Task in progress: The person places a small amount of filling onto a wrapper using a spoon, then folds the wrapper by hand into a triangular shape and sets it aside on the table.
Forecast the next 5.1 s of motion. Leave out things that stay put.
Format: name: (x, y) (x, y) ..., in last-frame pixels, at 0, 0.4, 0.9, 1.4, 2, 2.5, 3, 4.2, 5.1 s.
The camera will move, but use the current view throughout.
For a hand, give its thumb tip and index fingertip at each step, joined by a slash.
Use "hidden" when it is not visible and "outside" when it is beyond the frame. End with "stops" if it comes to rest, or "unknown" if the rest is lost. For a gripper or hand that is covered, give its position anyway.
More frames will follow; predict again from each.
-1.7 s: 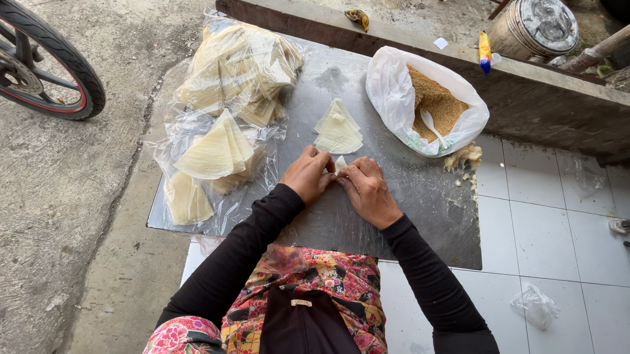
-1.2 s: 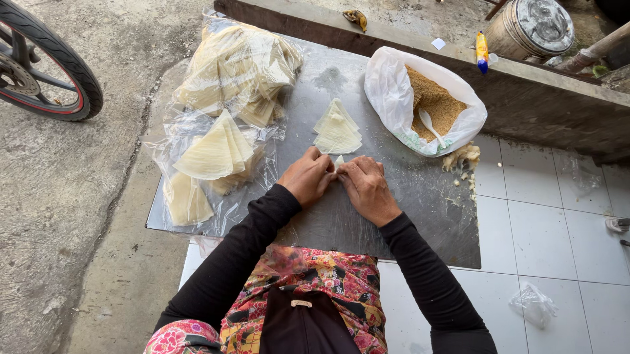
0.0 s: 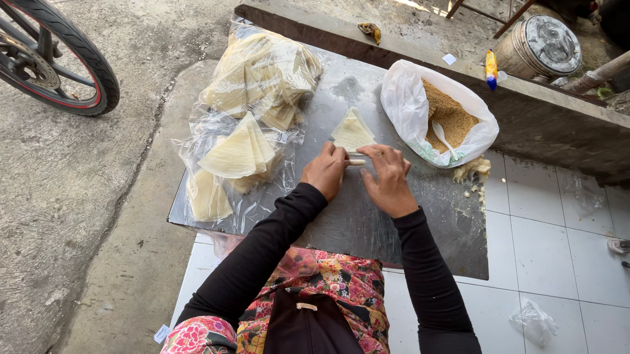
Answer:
white plastic spoon: (442, 136) (442, 136) (442, 136) (442, 136) (442, 136) (438, 133) (455, 124) (449, 129) (368, 174)
triangular pastry wrapper: (355, 162) (356, 164) (338, 273) hidden hidden hidden hidden hidden hidden
triangular pastry wrapper: (352, 136) (352, 136) (352, 136) (356, 135) (354, 176) stops
left hand: (345, 164)/(342, 159) (348, 164)/(344, 161) (336, 144)/(329, 143) (344, 146)/(335, 143) (343, 179)/(339, 176) (346, 177)/(339, 166) (344, 176)/(337, 166) (343, 167)/(336, 165) (336, 176)/(332, 166)
right hand: (364, 173)/(360, 150) (357, 171)/(357, 159) (343, 278)/(337, 264) (324, 275)/(325, 253) (459, 143)/(462, 137) (444, 145)/(453, 143) (461, 135)/(468, 126) (466, 137)/(462, 136) (387, 180)/(381, 167)

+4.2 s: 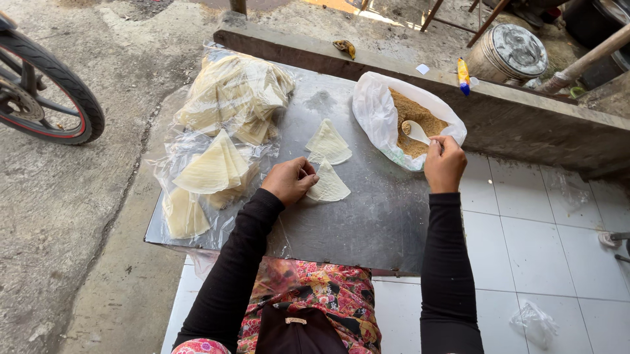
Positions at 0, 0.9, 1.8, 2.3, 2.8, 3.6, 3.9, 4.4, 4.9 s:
white plastic spoon: (417, 134) (334, 182) (412, 136) stops
left hand: (317, 177)/(311, 175) (310, 187)/(306, 177) (315, 181)/(313, 178) (318, 189)/(317, 182) (322, 192)/(319, 183) (322, 195)/(320, 187) (326, 203)/(321, 188) (324, 192)/(322, 184) (322, 182)/(317, 172)
right hand: (435, 140)/(432, 139) (357, 186)/(349, 175) (418, 152)/(422, 142) (347, 189)/(344, 182) (339, 188)/(340, 182) (337, 203)/(332, 189) (336, 195)/(333, 184) (335, 188)/(333, 180) (332, 183)/(332, 171)

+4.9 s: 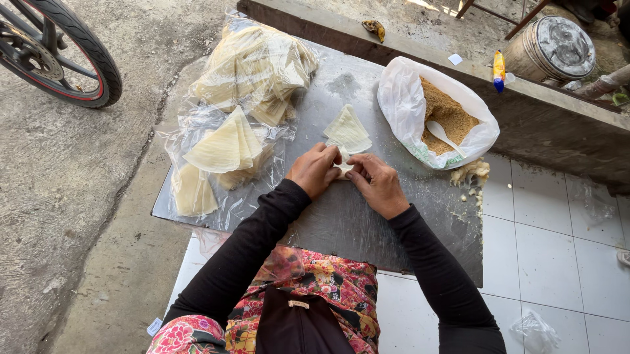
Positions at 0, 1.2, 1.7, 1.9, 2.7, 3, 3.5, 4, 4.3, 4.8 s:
triangular pastry wrapper: (344, 164) (339, 162) (338, 161) (339, 160) (341, 170) (338, 166) (344, 158) (348, 188) (298, 292) hidden
left hand: (339, 170)/(335, 160) (334, 169)/(330, 165) (338, 166)/(331, 162) (336, 164)/(331, 161) (335, 172)/(330, 168) (332, 154)/(330, 148) (333, 160)/(333, 155) (330, 145)/(327, 144) (334, 146)/(326, 139) (334, 141)/(328, 138)
right hand: (349, 173)/(350, 160) (344, 174)/(345, 165) (346, 167)/(345, 160) (345, 168)/(346, 164) (346, 181)/(345, 175) (357, 175)/(348, 153) (352, 164)/(345, 142) (350, 196)/(355, 183) (300, 296)/(299, 289) (389, 257)/(385, 241)

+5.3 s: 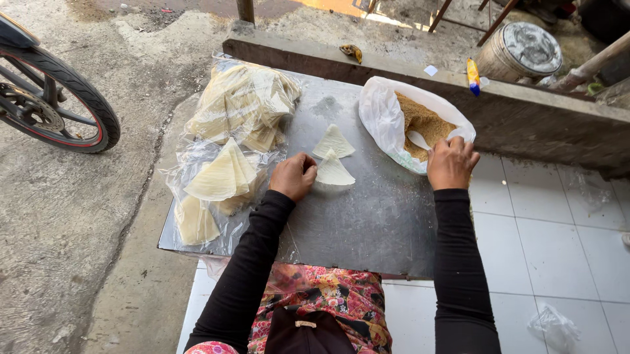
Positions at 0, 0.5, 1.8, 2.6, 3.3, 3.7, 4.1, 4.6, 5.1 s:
white plastic spoon: (420, 142) (418, 142) (338, 184) (436, 137) (414, 142) stops
triangular pastry wrapper: (333, 171) (337, 186) (329, 182) (330, 180) (330, 181) (327, 181) (326, 180) (326, 176) (326, 173)
left hand: (315, 166)/(312, 165) (325, 185)/(322, 178) (311, 174)/(309, 168) (314, 175)/(313, 169) (315, 191)/(317, 184) (317, 193)/(317, 185) (318, 195)/(318, 186) (321, 204)/(322, 188) (323, 192)/(323, 187)
right hand: (430, 151)/(439, 147) (429, 148)/(430, 146) (354, 183)/(353, 179) (454, 147)/(452, 147) (347, 198)/(349, 191) (337, 194)/(339, 188) (333, 195)/(337, 187) (333, 202)/(332, 189) (331, 198)/(331, 185)

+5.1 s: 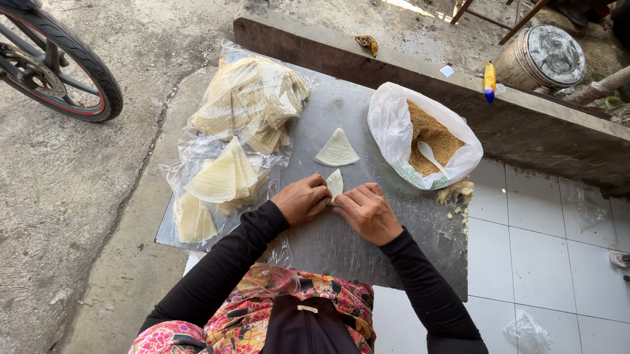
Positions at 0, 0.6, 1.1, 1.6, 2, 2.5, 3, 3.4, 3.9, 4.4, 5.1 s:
left hand: (329, 203)/(329, 196) (327, 195)/(324, 186) (325, 201)/(323, 193) (328, 194)/(324, 188) (329, 193)/(324, 188) (328, 193)/(323, 187) (329, 188)/(325, 182) (329, 192)/(324, 186) (324, 178)/(322, 171) (322, 171)/(320, 163) (326, 154)/(319, 150)
right hand: (337, 211)/(338, 198) (341, 200)/(343, 186) (334, 201)/(335, 195) (333, 199)/(336, 192) (333, 199)/(335, 193) (336, 197)/(335, 190) (337, 192)/(337, 185) (338, 196)/(339, 191) (347, 188)/(340, 167) (339, 188)/(339, 176) (315, 272)/(321, 278)

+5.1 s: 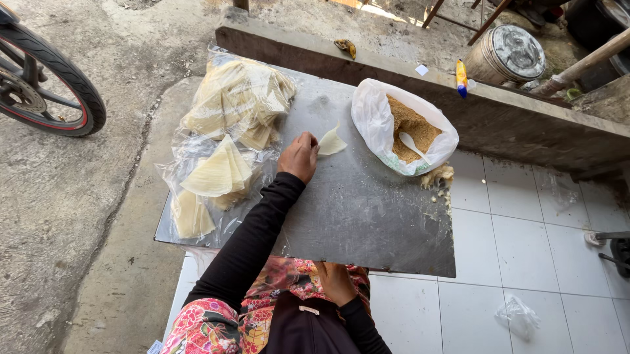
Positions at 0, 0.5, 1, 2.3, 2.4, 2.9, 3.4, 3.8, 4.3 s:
white plastic spoon: (411, 146) (411, 146) (414, 146) (420, 146) (420, 147) (418, 144) (344, 170) (341, 165) (413, 138)
triangular pastry wrapper: (331, 144) (328, 172) (334, 174) (332, 172) stops
left hand: (319, 146)/(312, 143) (315, 168)/(312, 164) (324, 170)/(321, 167) (320, 168)/(315, 167) (319, 169)/(315, 167) (318, 167)/(314, 161) (315, 168)/(313, 167) (316, 165)/(313, 164) (318, 167)/(318, 159)
right hand: (314, 261)/(319, 268) (417, 166)/(418, 166) (421, 158)/(427, 156) (434, 157)/(434, 156) (433, 156)/(435, 156) (431, 155)/(432, 153) (364, 173)/(364, 171) (364, 178)/(363, 173) (420, 152)/(428, 150)

